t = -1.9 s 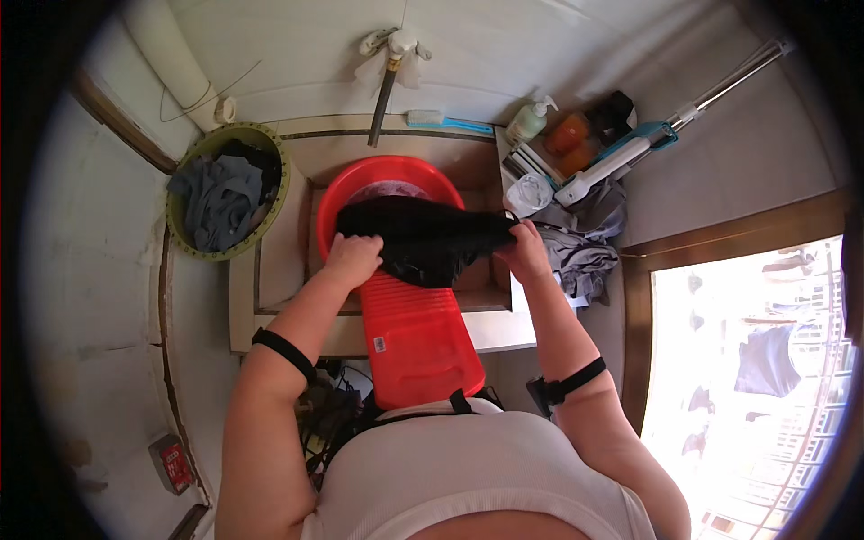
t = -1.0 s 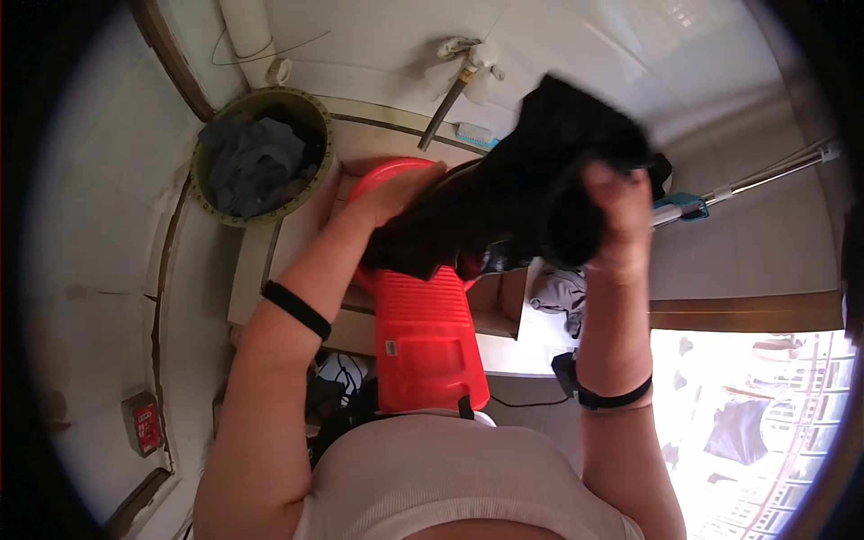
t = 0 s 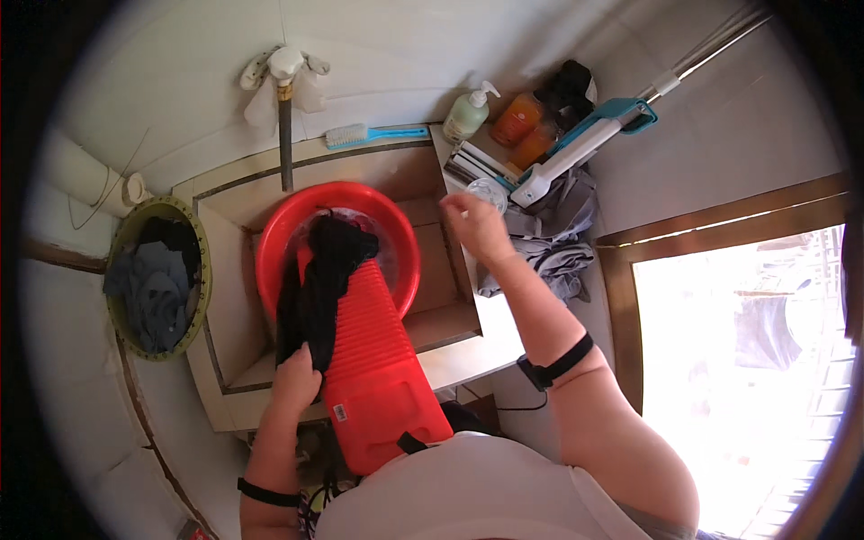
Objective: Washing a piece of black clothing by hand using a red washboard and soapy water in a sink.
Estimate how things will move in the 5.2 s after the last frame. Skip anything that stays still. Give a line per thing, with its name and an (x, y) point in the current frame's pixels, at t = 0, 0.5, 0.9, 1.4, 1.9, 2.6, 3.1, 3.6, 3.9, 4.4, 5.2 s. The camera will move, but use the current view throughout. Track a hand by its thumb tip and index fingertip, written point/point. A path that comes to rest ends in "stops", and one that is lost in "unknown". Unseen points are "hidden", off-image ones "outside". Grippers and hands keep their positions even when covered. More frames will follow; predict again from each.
black garment: (324, 281) (349, 287) (348, 287) (352, 282) (351, 287) (352, 290) (315, 286) (331, 296) (345, 330) (337, 300) (338, 312)
left hand: (313, 370)/(301, 342) (355, 382)/(357, 361) (354, 382)/(354, 358) (353, 382)/(353, 353) (360, 386)/(353, 366) (349, 405)/(331, 390) (279, 339)/(276, 306) (365, 394)/(369, 387) (347, 399)/(354, 392) (352, 403)/(358, 393) (288, 370)/(288, 355)
right hand: (447, 208)/(447, 203) (474, 224)/(467, 211) (488, 222)/(486, 218) (485, 182)/(486, 193) (403, 241)/(404, 239) (344, 332)/(350, 327) (332, 307)/(346, 310) (332, 351)/(337, 346) (332, 312)/(338, 308) (335, 346)/(337, 341) (323, 252)/(324, 264)

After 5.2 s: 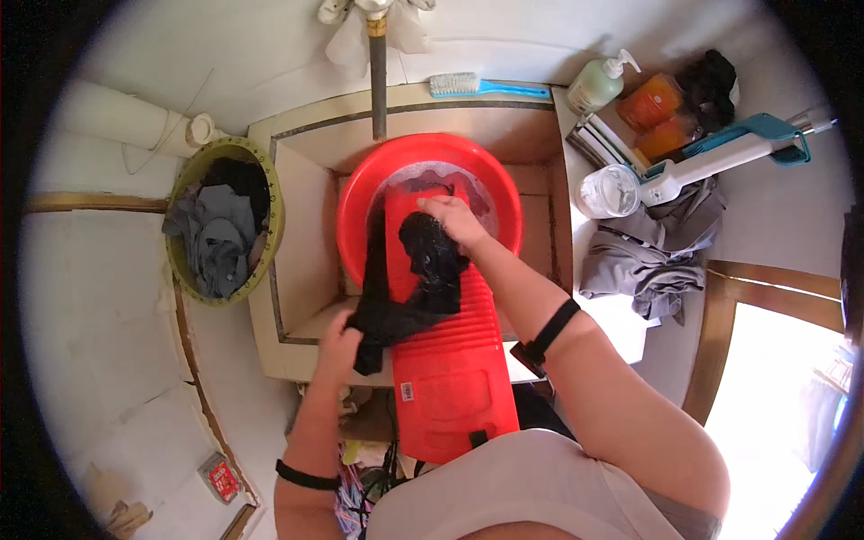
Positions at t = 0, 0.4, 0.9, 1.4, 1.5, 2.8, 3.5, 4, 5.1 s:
black garment: (425, 277) (442, 303) (435, 279) (431, 276) (437, 303) (439, 236) (442, 318) (443, 308) (432, 252)
left hand: (358, 330)/(361, 313) (455, 333)/(441, 275) (431, 297)/(431, 266) (434, 284)/(427, 262) (440, 305)/(433, 280) (440, 224)/(426, 218) (443, 335)/(437, 305) (441, 324)/(439, 294) (430, 233)/(427, 206)
right hand: (420, 208)/(419, 220) (451, 302)/(446, 278) (437, 281)/(444, 264) (439, 276)/(438, 262) (442, 301)/(443, 282) (441, 217)/(447, 210) (448, 331)/(444, 305) (456, 335)/(451, 308) (440, 234)/(436, 212)

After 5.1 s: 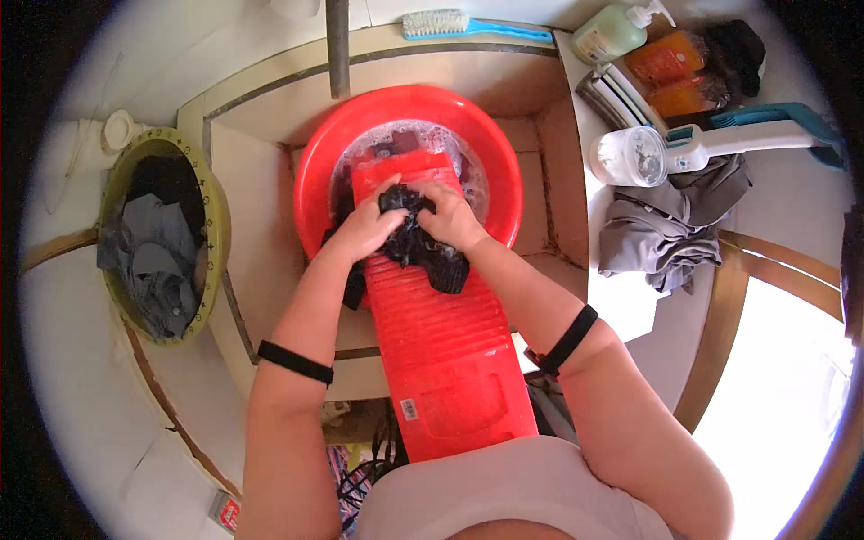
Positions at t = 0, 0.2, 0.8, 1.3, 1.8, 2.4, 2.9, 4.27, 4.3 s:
black garment: (409, 236) (425, 297) (433, 271) (435, 271) (429, 262) (437, 289) (440, 282) (405, 203) (401, 206)
left hand: (404, 215)/(396, 181) (430, 329)/(421, 255) (437, 330)/(442, 269) (435, 309)/(426, 262) (436, 303)/(420, 253) (443, 334)/(426, 286) (448, 331)/(431, 272) (408, 201)/(387, 184) (406, 201)/(387, 187)
right hand: (416, 213)/(408, 186) (442, 307)/(423, 255) (455, 324)/(441, 281) (453, 298)/(446, 266) (443, 288)/(427, 249) (451, 314)/(437, 268) (451, 302)/(440, 258) (403, 189)/(411, 186) (402, 195)/(410, 192)

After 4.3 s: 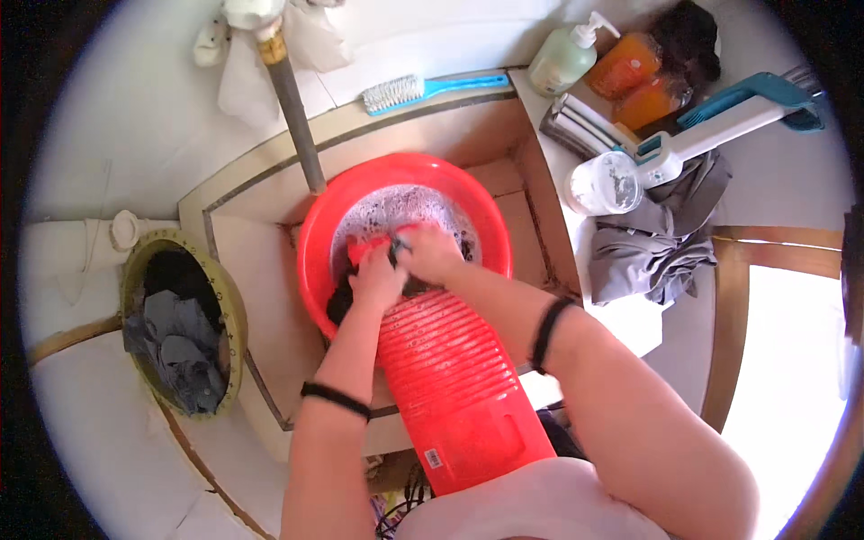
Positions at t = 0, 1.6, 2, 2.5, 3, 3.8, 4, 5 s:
black garment: (402, 267) (401, 234) (411, 214) (414, 213) (402, 273) (412, 259) (435, 301) (419, 205)
left hand: (406, 262)/(387, 250) (385, 221)/(369, 193) (391, 240)/(378, 209) (378, 202)/(376, 199) (411, 325)/(403, 327) (410, 256)/(395, 233) (439, 327)/(423, 290) (389, 250)/(382, 211)
right hand: (401, 258)/(409, 251) (406, 216)/(410, 180) (453, 225)/(455, 208) (439, 236)/(434, 235) (399, 217)/(409, 196) (419, 249)/(410, 227) (441, 291)/(435, 268) (446, 235)/(447, 209)

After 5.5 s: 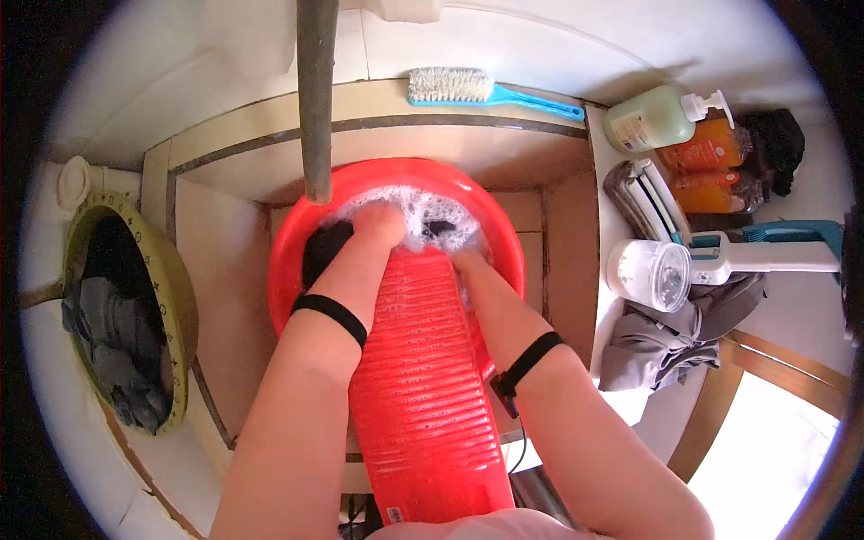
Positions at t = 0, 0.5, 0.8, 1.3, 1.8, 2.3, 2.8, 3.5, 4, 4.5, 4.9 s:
black garment: (425, 229) (399, 276) (385, 299) (405, 377) (408, 376) (404, 370) (401, 363) (406, 337) (405, 284) (430, 263) (494, 394)
left hand: (394, 213)/(390, 214) (364, 252)/(379, 267) (320, 295)/(321, 278) (407, 426)/(403, 374) (409, 404)/(400, 356) (408, 398)/(398, 355) (406, 386)/(393, 345) (406, 357)/(394, 320) (383, 300)/(381, 276) (327, 283)/(329, 250) (430, 356)/(479, 306)
right hand: (430, 244)/(441, 240) (443, 274)/(447, 236) (421, 284)/(415, 240) (432, 406)/(416, 368) (427, 397)/(412, 359) (421, 393)/(399, 349) (414, 374)/(400, 343) (420, 359)/(419, 333) (427, 289)/(417, 264) (512, 273)/(516, 236) (592, 328)/(603, 302)

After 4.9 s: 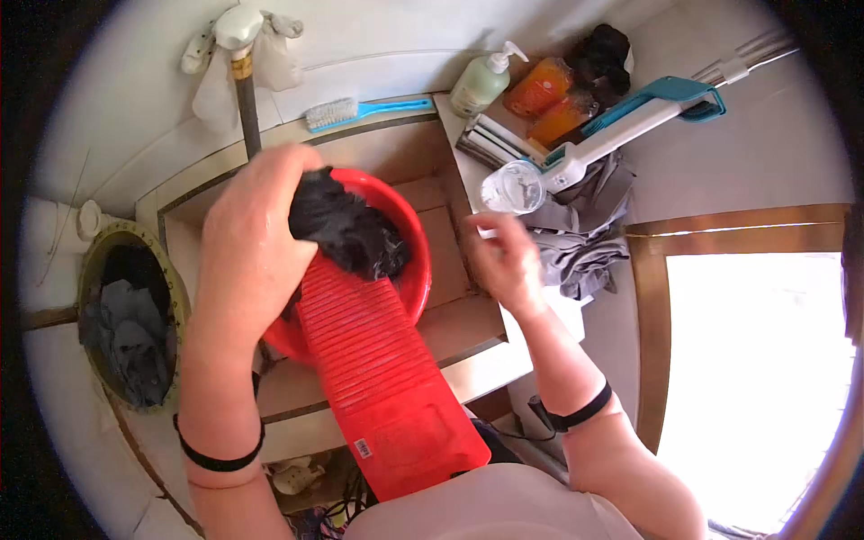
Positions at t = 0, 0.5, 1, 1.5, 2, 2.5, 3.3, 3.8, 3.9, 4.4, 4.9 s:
black garment: (344, 227) (367, 293) (362, 295) (366, 292) (364, 320) (345, 309) (347, 295) (335, 295) (347, 286) (349, 269) (358, 263)
left hand: (313, 215)/(314, 173) (367, 388)/(373, 370) (387, 408)/(382, 381) (389, 406)/(384, 381) (338, 375)/(328, 347) (314, 376)/(314, 357) (322, 380)/(317, 357) (316, 299)/(306, 269) (337, 291)/(321, 266) (333, 262)/(316, 246) (340, 262)/(331, 255)
right hand: (477, 242)/(476, 219) (509, 213)/(500, 210) (466, 231)/(463, 226) (348, 327)/(348, 322) (355, 246)/(353, 243) (356, 317)/(354, 311) (372, 268)/(354, 247) (345, 306)/(340, 271) (334, 292)/(339, 263) (328, 260)/(335, 241) (339, 259)/(340, 244)

